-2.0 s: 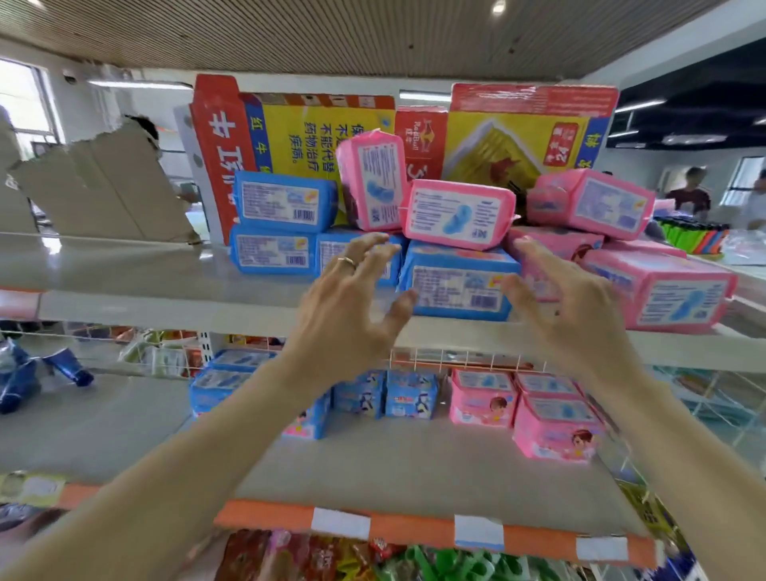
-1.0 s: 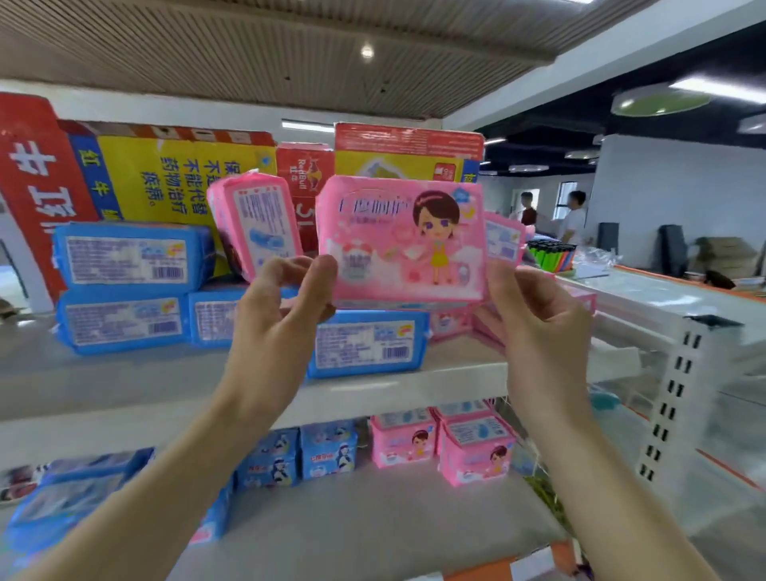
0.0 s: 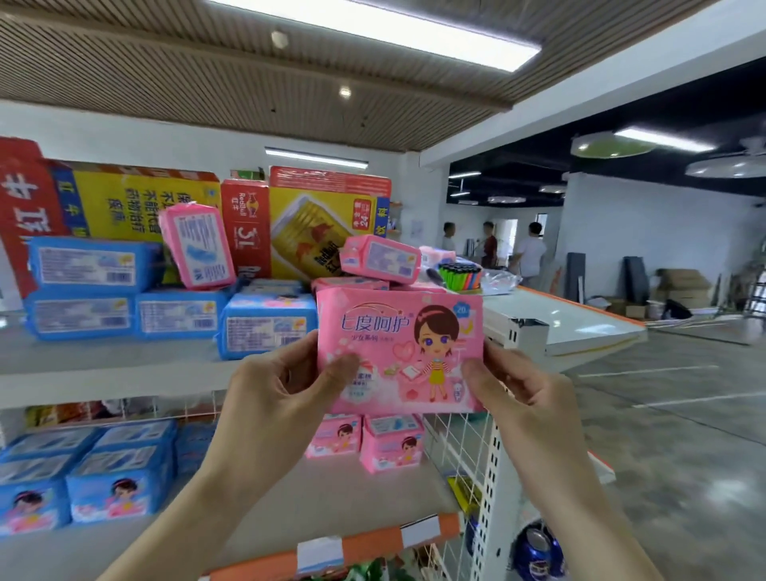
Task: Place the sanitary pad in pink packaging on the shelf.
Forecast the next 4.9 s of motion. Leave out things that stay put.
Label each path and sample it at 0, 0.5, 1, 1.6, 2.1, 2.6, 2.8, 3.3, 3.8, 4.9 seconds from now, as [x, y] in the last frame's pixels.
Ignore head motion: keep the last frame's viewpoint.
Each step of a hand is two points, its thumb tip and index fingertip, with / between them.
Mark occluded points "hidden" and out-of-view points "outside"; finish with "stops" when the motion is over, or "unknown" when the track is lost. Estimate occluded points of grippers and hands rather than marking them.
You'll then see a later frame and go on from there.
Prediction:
pink sanitary pad pack: [401, 350] [242, 366] [128, 357] [175, 411] [302, 386] [337, 419] [340, 424] [281, 422] [293, 506] [335, 454]
left hand: [355, 369]/[363, 341] [188, 379]/[198, 361] [32, 438]/[78, 360] [79, 412]/[107, 429] [260, 444]/[241, 358] [278, 495]/[229, 426] [265, 475]/[223, 422] [248, 466]/[239, 434] [261, 503]/[268, 480] [322, 475]/[313, 453]
right hand: [465, 365]/[463, 343] [324, 379]/[323, 353] [201, 425]/[224, 360] [259, 420]/[265, 428] [369, 419]/[384, 346] [375, 464]/[395, 394] [365, 458]/[396, 399] [318, 436]/[335, 399] [321, 502]/[322, 491] [358, 460]/[373, 446]

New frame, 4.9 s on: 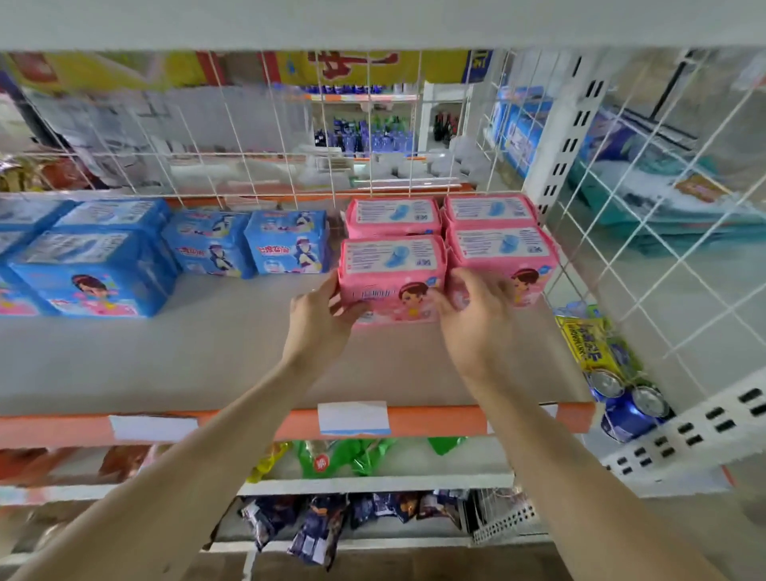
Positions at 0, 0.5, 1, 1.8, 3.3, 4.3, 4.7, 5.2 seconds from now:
pink sanitary pad pack: [393, 278] [401, 265] stops
pink sanitary pad pack: hidden hidden hidden hidden outside [88, 347] [331, 493] outside
left hand: [368, 307]/[357, 272] [379, 288]/[364, 257] [356, 295]/[326, 254] [393, 397]/[386, 302] unknown
right hand: [430, 292]/[459, 274] [431, 278]/[492, 236] [409, 293]/[452, 233] [435, 400]/[495, 302] unknown

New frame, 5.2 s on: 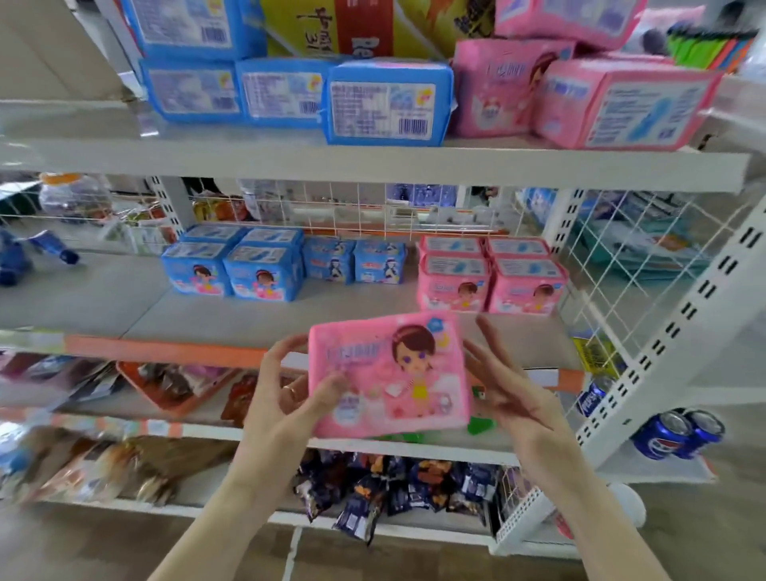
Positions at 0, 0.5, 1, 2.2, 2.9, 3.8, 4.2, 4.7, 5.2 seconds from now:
pink sanitary pad pack: [388, 374] [305, 304] [305, 333] [470, 338] [444, 317] [530, 311] [534, 310] stops
left hand: [353, 388]/[312, 334] [242, 343]/[251, 318] [255, 334]/[254, 345] [443, 357]/[449, 339] [405, 301]/[391, 319] [511, 324]/[500, 304] [511, 322]/[501, 318] [511, 322]/[500, 315] [505, 316]/[488, 308]
right hand: [484, 404]/[463, 344] [308, 339]/[323, 305] [310, 325]/[316, 360] [513, 346]/[514, 317] [466, 316]/[472, 311] [543, 328]/[551, 311] [546, 324]/[553, 313] [548, 322]/[553, 309] [542, 310]/[567, 296]

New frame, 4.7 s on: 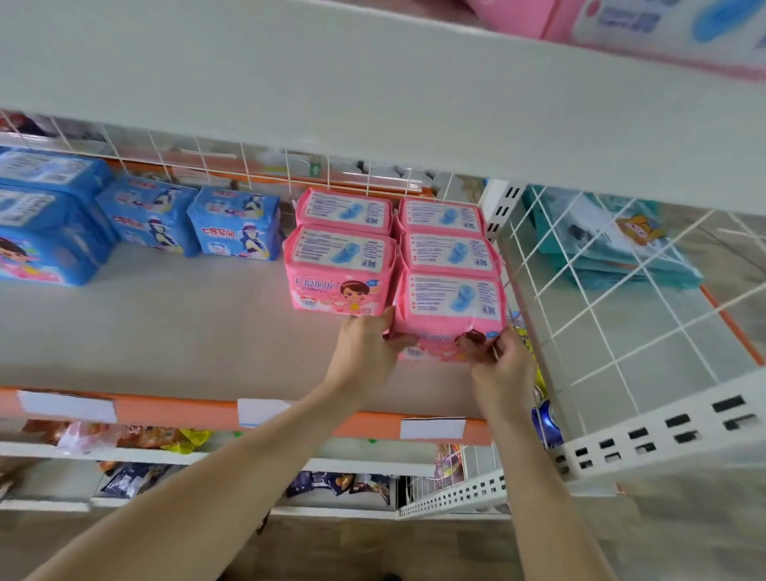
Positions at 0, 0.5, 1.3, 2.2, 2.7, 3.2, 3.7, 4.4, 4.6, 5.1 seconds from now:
pink sanitary pad pack: [634, 30] [634, 30] [634, 30] outside outside [310, 434] [228, 475] [179, 436] [175, 432] [291, 397]
left hand: [413, 341]/[401, 326] [397, 347]/[379, 323] [276, 446]/[296, 344] outside unknown
right hand: [464, 345]/[473, 326] [451, 344]/[493, 317] [368, 436]/[417, 370] outside unknown

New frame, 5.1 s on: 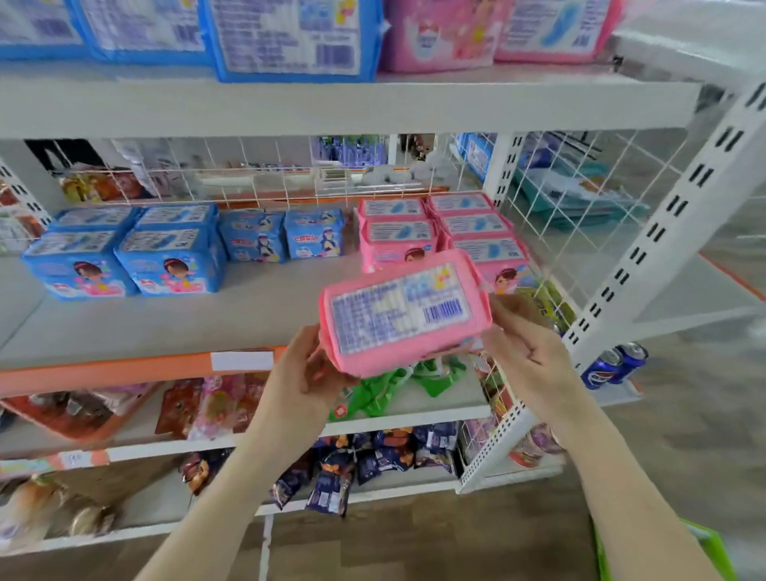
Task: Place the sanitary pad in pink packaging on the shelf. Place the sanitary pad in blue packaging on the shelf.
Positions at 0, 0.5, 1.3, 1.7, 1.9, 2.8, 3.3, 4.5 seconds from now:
pink sanitary pad pack: [405, 311] [462, 340] [407, 305] [367, 300] [371, 299] [406, 272] [412, 267] [405, 274]
left hand: [341, 377]/[356, 336] [390, 346]/[403, 335] [376, 292]/[346, 353] [347, 305]/[323, 326] [353, 328]/[332, 327] [387, 296]/[374, 269] [411, 286]/[384, 271] [312, 386]/[303, 336]
right hand: [478, 323]/[464, 298] [545, 326]/[509, 321] [458, 285]/[457, 326] [401, 309]/[401, 306] [392, 324]/[403, 305] [428, 283]/[448, 293] [450, 278]/[466, 286] [352, 362]/[388, 327]

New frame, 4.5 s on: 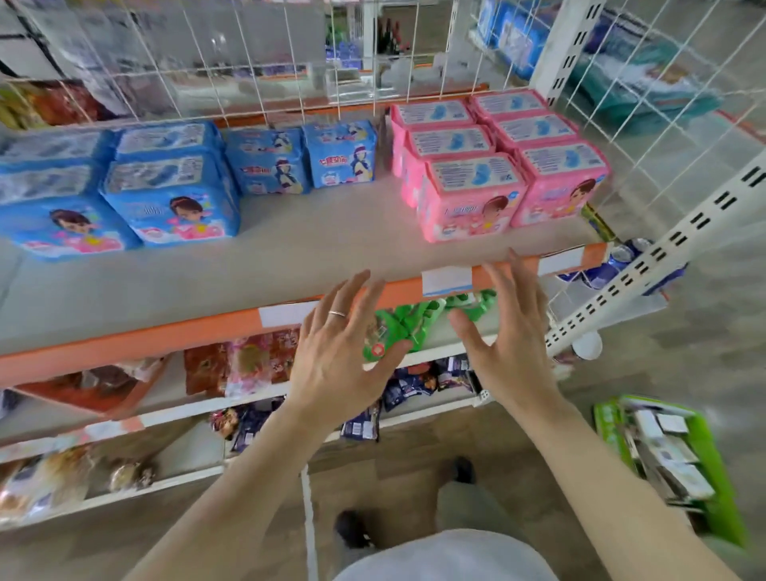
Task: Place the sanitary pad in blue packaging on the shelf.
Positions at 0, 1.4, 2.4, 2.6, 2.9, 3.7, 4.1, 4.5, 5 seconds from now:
blue sanitary pad pack: outside outside [412, 171] [376, 281] [341, 313] [110, 416] [102, 420] [122, 361] [111, 293]
left hand: [406, 337]/[379, 280] outside [404, 257]/[295, 161] [371, 364]/[307, 306] [321, 397]/[264, 350] outside/[7, 443] outside outside [48, 346]/[5, 295]
right hand: [454, 306]/[481, 260] outside [546, 224]/[515, 105] [458, 338]/[445, 245] [424, 371]/[419, 278] [108, 398]/[194, 410] [202, 383]/[131, 477] [213, 361]/[146, 367] [156, 309]/[139, 255]

